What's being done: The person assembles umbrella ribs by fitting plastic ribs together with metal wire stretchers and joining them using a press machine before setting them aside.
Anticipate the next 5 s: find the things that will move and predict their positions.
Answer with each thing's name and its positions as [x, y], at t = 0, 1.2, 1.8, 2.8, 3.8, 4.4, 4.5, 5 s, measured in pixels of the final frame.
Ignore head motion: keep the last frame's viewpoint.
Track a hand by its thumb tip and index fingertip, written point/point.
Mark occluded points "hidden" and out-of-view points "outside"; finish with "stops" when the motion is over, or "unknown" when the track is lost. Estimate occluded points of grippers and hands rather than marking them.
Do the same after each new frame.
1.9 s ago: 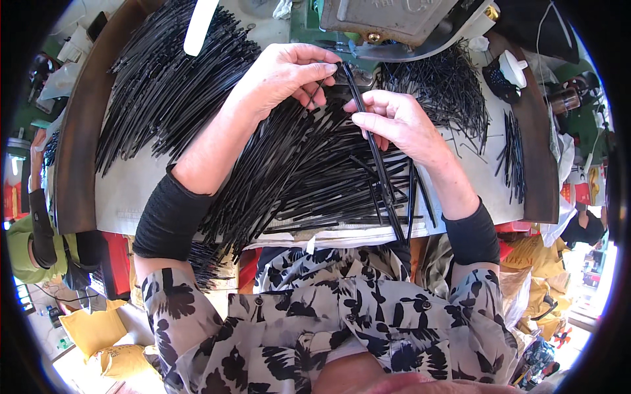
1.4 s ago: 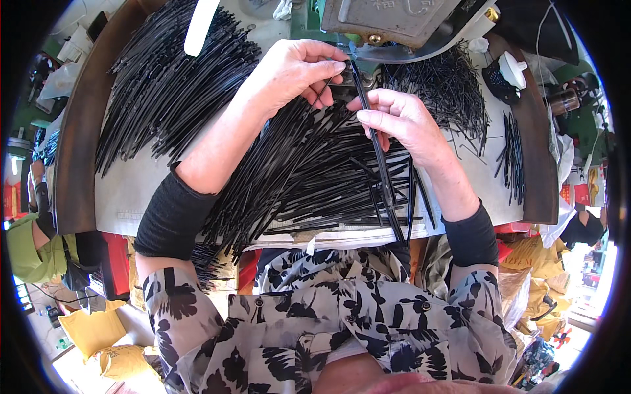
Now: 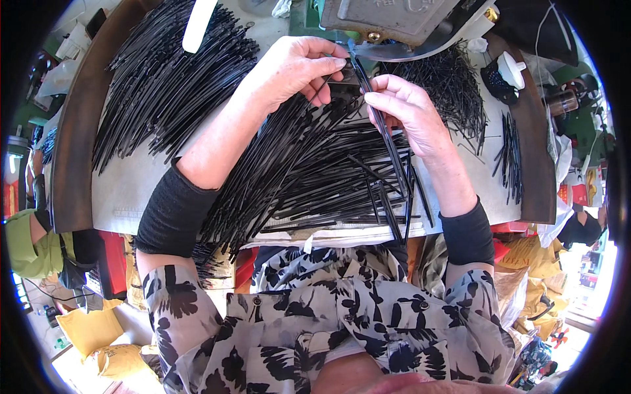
black folding umbrella rib assembly: [382, 125] [372, 134] [364, 148] [360, 149] hidden hidden hidden hidden
thin black umbrella rib: [319, 91] [309, 94] [315, 144] [318, 145] hidden hidden hidden hidden
short black umbrella rib: hidden hidden hidden hidden hidden [364, 108] [363, 106] [342, 111]
left hand: [346, 62]/[346, 58] [345, 61]/[338, 77] [344, 66]/[343, 79] [348, 66]/[345, 84] [361, 127]/[357, 119] [359, 111]/[354, 108] [356, 111]/[353, 109] [349, 102]/[354, 104]
right hand: [370, 94]/[362, 95] [363, 97]/[357, 102] [356, 90]/[349, 93] [355, 83]/[345, 89] [441, 119]/[438, 104] [411, 116]/[411, 109] [410, 115]/[410, 109] [407, 108]/[402, 98]

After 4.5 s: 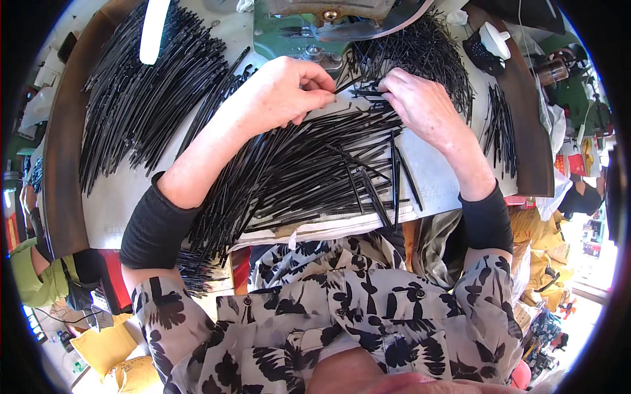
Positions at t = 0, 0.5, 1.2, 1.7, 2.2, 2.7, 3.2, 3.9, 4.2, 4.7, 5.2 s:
short black umbrella rib: [337, 91] [314, 99] [302, 94] [292, 96] [290, 91] [288, 76] [310, 76] [355, 92] [381, 115] [362, 130] [363, 125]
thin metal wire stretcher: hidden hidden [353, 73] [329, 81] [331, 74] [328, 61] [341, 60] [356, 58] [347, 75] [328, 86] [330, 81]
long black umbrella rib: hidden hidden hidden hidden hidden hidden hidden hidden [226, 119] [261, 106] [263, 99]
left hand: [330, 97]/[327, 95] [318, 88]/[326, 90] [318, 76]/[319, 87] [314, 71]/[316, 83] [312, 68]/[317, 79] [310, 55]/[312, 66] [320, 55]/[322, 68] [239, 64]/[233, 62] [257, 63]/[249, 55] [301, 70]/[292, 59] [304, 66]/[295, 52]
right hand: [391, 95]/[390, 89] [386, 88]/[380, 78] [364, 77]/[365, 67] [339, 83]/[330, 84] [340, 75]/[329, 77] [338, 64]/[328, 65] [357, 58]/[346, 56] [381, 47]/[362, 45] [354, 61]/[335, 65] [328, 87]/[315, 89] [329, 81]/[318, 83]

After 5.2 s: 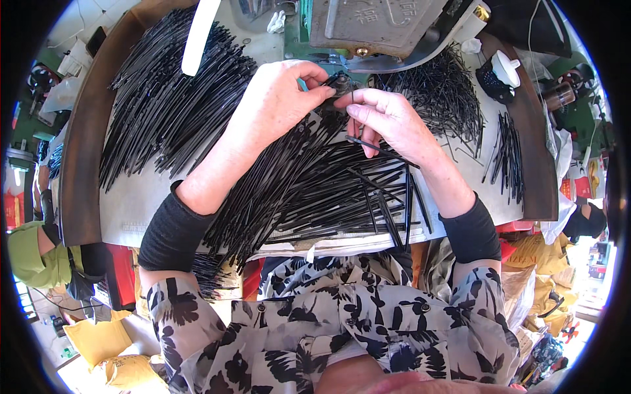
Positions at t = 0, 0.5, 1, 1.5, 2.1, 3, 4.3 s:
short black umbrella rib: [381, 151] [379, 150] [369, 124] [358, 97] [362, 77] hidden hidden
long black umbrella rib: [291, 120] [291, 123] [301, 134] [317, 116] [322, 79] [362, 113] [367, 146]
left hand: [330, 92]/[322, 78] [330, 92]/[322, 78] [339, 95]/[330, 104] [342, 114]/[331, 127] [315, 78]/[312, 90] [319, 117]/[306, 105] [334, 81]/[338, 73]
right hand: [353, 108]/[341, 109] [351, 109]/[339, 109] [340, 144]/[327, 147] [375, 95]/[356, 92] [391, 74]/[378, 72] [363, 121]/[360, 105] [360, 124]/[346, 111]

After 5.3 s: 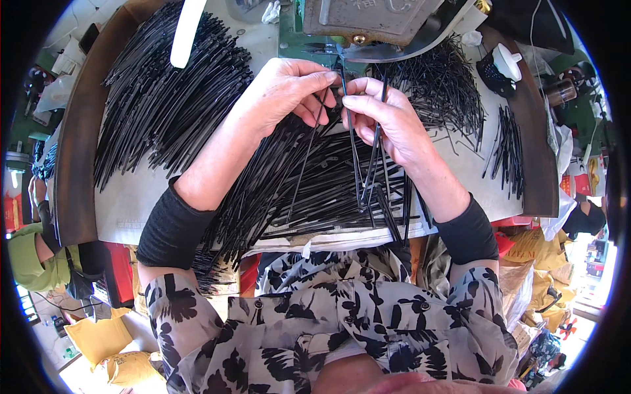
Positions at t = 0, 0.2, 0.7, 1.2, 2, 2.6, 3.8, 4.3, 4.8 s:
thin black umbrella rib: [308, 153] [309, 150] [307, 145] [320, 159] hidden hidden hidden hidden hidden
short black umbrella rib: hidden hidden hidden hidden hidden [343, 120] [318, 105] [312, 96] [312, 85]
thin metal wire stretcher: hidden hidden hidden hidden hidden [404, 108] [343, 98] [339, 88] [334, 86]
left hand: [337, 74]/[338, 85] [338, 75]/[339, 87] [337, 71]/[336, 85] [342, 72]/[338, 90] [345, 134]/[339, 127] [344, 121]/[339, 111] [333, 86]/[336, 85] [334, 79]/[334, 85] [329, 72]/[333, 81]
right hand: [352, 96]/[345, 97] [349, 95]/[342, 95] [348, 89]/[340, 91] [353, 88]/[345, 96] [445, 117]/[443, 105] [413, 115]/[411, 107] [353, 113]/[346, 111] [358, 99]/[346, 97] [357, 94]/[345, 91]

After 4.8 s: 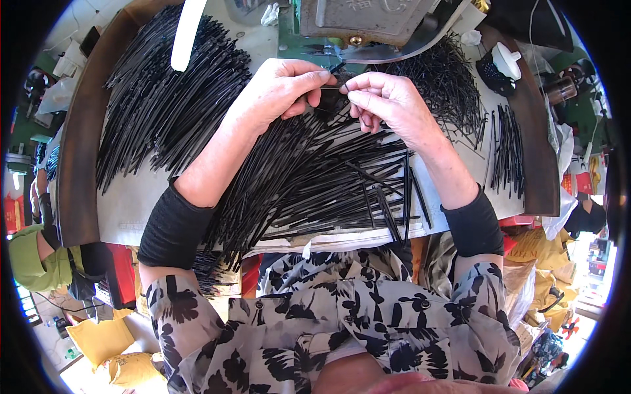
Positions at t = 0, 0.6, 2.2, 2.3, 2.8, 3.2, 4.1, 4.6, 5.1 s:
short black umbrella rib: [312, 87] [312, 85] [386, 128] [385, 130] [377, 144] [383, 145] [383, 145] [347, 89] [362, 85]
thin metal wire stretcher: [334, 88] [335, 89] [368, 88] [366, 90] [345, 100] [349, 97] [348, 99] hidden hidden
long black umbrella rib: hidden hidden hidden hidden [285, 116] [289, 110] [287, 116] [308, 116] [313, 102]
left hand: [329, 73]/[333, 82] [329, 70]/[332, 81] [247, 89]/[242, 85] [254, 81]/[249, 76] [321, 88]/[315, 76] [326, 81]/[319, 69] [336, 77]/[328, 86] [335, 104]/[323, 113] [337, 95]/[329, 113]
right hand: [357, 95]/[346, 92] [357, 91]/[345, 91] [376, 77]/[359, 81] [372, 79]/[356, 84] [348, 103]/[336, 101] [354, 100]/[341, 99] [352, 101]/[339, 100] [360, 97]/[350, 94] [380, 80]/[358, 75]

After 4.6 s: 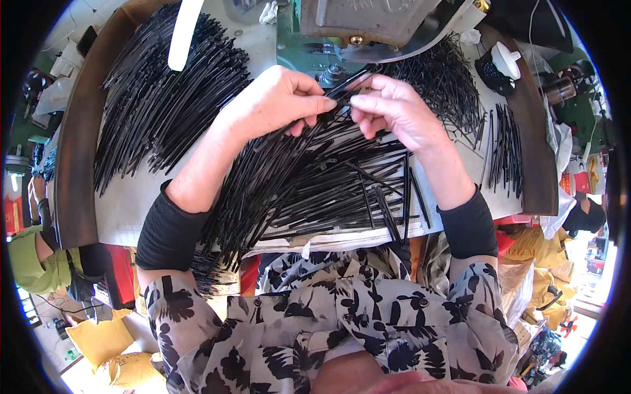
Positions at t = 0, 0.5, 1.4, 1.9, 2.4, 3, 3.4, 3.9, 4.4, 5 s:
short black umbrella rib: [345, 89] [360, 85] [357, 67] [355, 68] hidden hidden hidden hidden hidden hidden
long black umbrella rib: [306, 116] [311, 102] [320, 68] [320, 68] [340, 86] [366, 127] [369, 133] [361, 142] stops
thin black umbrella rib: hidden hidden hidden hidden hidden hidden [283, 130] [302, 107] [303, 101] [303, 99]
left hand: [333, 104]/[321, 113] [334, 95]/[326, 113] [319, 66]/[318, 79] [319, 65]/[315, 81] [337, 83]/[328, 97] [295, 134]/[283, 125] [308, 103]/[297, 110] [325, 71]/[327, 66] [327, 67]/[332, 61] [328, 63]/[331, 62]
right hand: [358, 96]/[347, 94] [379, 79]/[356, 75] [389, 63]/[378, 62] [384, 64]/[374, 64] [373, 90]/[371, 77] [364, 125]/[351, 115] [361, 127]/[344, 116] [354, 127]/[338, 108] [356, 119]/[338, 103] [353, 115]/[338, 99]

